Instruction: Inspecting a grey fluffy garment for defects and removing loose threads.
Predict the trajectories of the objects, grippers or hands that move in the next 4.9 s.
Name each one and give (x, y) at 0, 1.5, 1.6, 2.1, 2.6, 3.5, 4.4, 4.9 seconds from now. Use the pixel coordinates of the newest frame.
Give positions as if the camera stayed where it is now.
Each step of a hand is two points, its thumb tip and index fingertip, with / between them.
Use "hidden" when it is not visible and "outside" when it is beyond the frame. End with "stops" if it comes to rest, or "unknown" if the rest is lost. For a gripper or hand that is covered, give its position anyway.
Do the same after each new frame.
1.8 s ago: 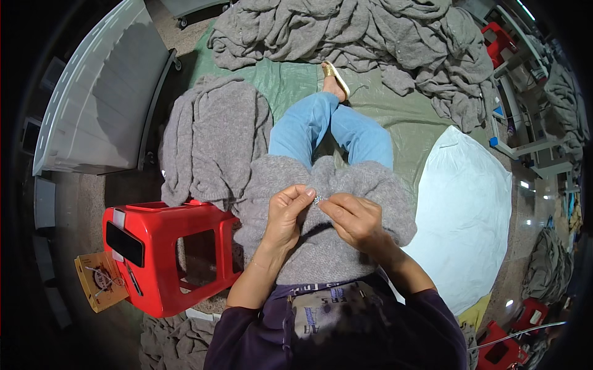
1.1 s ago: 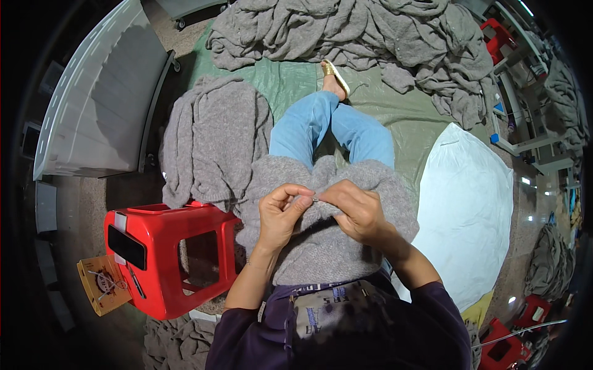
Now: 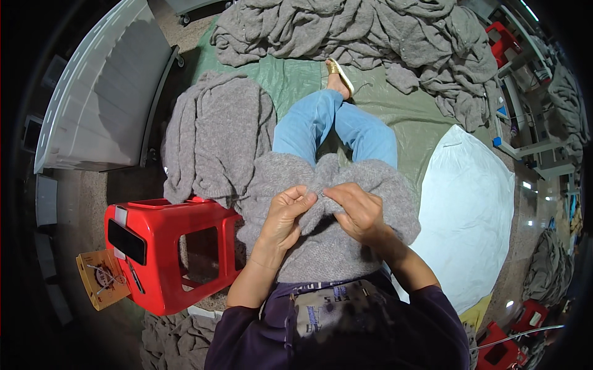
grey fluffy garment: (326, 222) (326, 220) (328, 219) (327, 206) outside hidden hidden hidden
grey fluffy garment: (220, 137) (220, 137) (220, 137) (220, 137) (220, 137) (221, 136) (301, 89) (392, 109)
left hand: (311, 192)/(313, 193) (310, 206)/(313, 203) (307, 199)/(311, 195) (321, 273)/(326, 269) (210, 163)/(211, 161) (233, 193)/(225, 185) (311, 192)/(245, 96) (167, 170)/(162, 131)
right hand: (342, 208)/(331, 192) (329, 217)/(327, 204) (332, 213)/(331, 202) (338, 264)/(316, 251) unknown

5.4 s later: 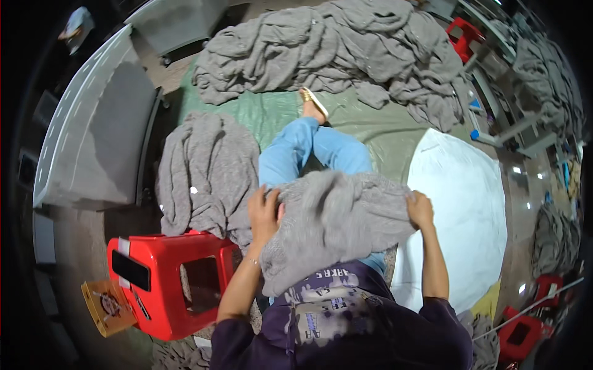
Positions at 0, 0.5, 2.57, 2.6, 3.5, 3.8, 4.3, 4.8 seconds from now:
grey fluffy garment: (329, 222) (321, 224) (300, 220) (300, 220) (299, 218) (299, 217) stops
left hand: (281, 205)/(277, 190) (277, 208)/(272, 204) (298, 223)/(298, 215) (298, 223)/(298, 215) (291, 220)/(291, 219) (295, 224)/(292, 218) (292, 226)/(291, 222) (296, 227)/(299, 222)
right hand: (406, 195)/(410, 195) (378, 177)/(373, 183) (313, 216)/(303, 206) (313, 218)/(303, 208) (311, 229)/(305, 225) (312, 226)/(306, 218) (308, 229)/(310, 223) (315, 225)/(311, 213)

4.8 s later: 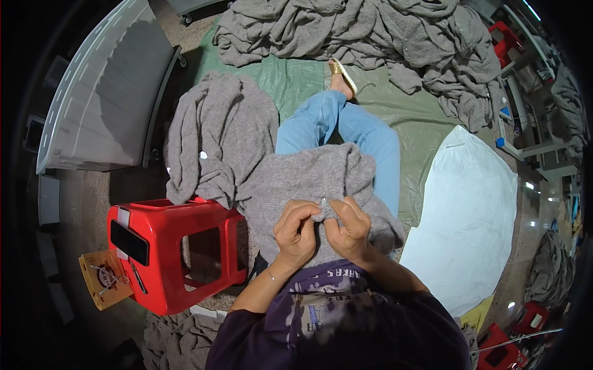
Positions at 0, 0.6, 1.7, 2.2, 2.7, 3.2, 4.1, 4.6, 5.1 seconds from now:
left hand: (311, 213)/(315, 209) (278, 200)/(280, 199) (317, 204)/(313, 196) (309, 200)/(309, 194) (309, 210)/(307, 201) (296, 198)/(296, 191) (311, 207)/(311, 204) (304, 202)/(303, 196) (287, 199)/(289, 199)
right hand: (332, 213)/(330, 200) (355, 205)/(354, 196) (325, 201)/(328, 197) (321, 204)/(323, 201) (322, 207)/(322, 204) (337, 209)/(335, 200) (337, 219)/(328, 213) (350, 247)/(330, 244) (377, 200)/(370, 184)

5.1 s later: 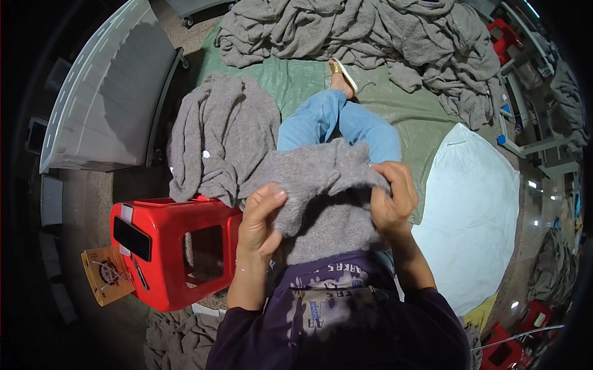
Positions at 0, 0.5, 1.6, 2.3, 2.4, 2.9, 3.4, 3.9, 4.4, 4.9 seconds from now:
left hand: (287, 192)/(288, 193) (315, 198)/(315, 198) (302, 214)/(307, 204) (304, 198)/(303, 193) (306, 200)/(303, 194) (300, 200)/(297, 194) (276, 197)/(278, 192) (271, 189)/(276, 189) (310, 200)/(310, 201) (312, 208)/(309, 201)
right hand: (376, 194)/(368, 177) (338, 216)/(329, 210) (330, 220)/(325, 207) (325, 194)/(323, 182) (318, 195)/(318, 187) (311, 203)/(308, 198) (382, 194)/(379, 184) (385, 206)/(374, 181) (344, 221)/(336, 214) (340, 213)/(326, 198)

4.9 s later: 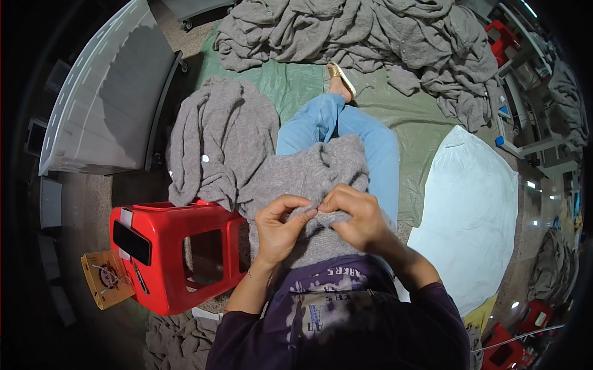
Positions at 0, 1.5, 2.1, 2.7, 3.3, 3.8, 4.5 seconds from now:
left hand: (312, 212)/(309, 205) (309, 207)/(307, 203) (302, 203)/(299, 197) (257, 191)/(254, 181) (296, 198)/(299, 198) (307, 214)/(302, 206) (303, 216)/(304, 214)
right hand: (340, 217)/(326, 202) (316, 199)/(319, 196) (312, 205)/(316, 203) (368, 207)/(365, 197) (346, 221)/(333, 209) (333, 216)/(319, 205) (319, 224)/(320, 214)

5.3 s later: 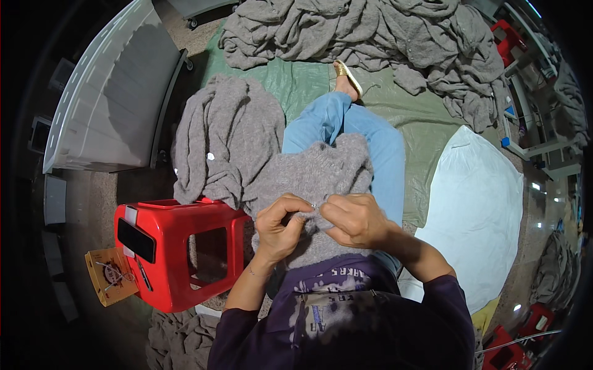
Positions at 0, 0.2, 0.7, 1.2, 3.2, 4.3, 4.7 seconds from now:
grey fluffy garment: (228, 141) (228, 141) (228, 141) (228, 141) (222, 151) (385, 203) (341, 206)
left hand: (303, 213)/(308, 208) (308, 213)/(309, 209) (312, 209)/(310, 204) (276, 227)/(278, 220) (208, 194)/(207, 193) (275, 200)/(276, 188) (275, 178)/(268, 169)
right hand: (332, 223)/(329, 214) (324, 222)/(326, 209) (330, 216)/(324, 200) (358, 236)/(335, 238) (368, 194)/(367, 193) (496, 208)/(491, 179) (394, 146)/(402, 135)

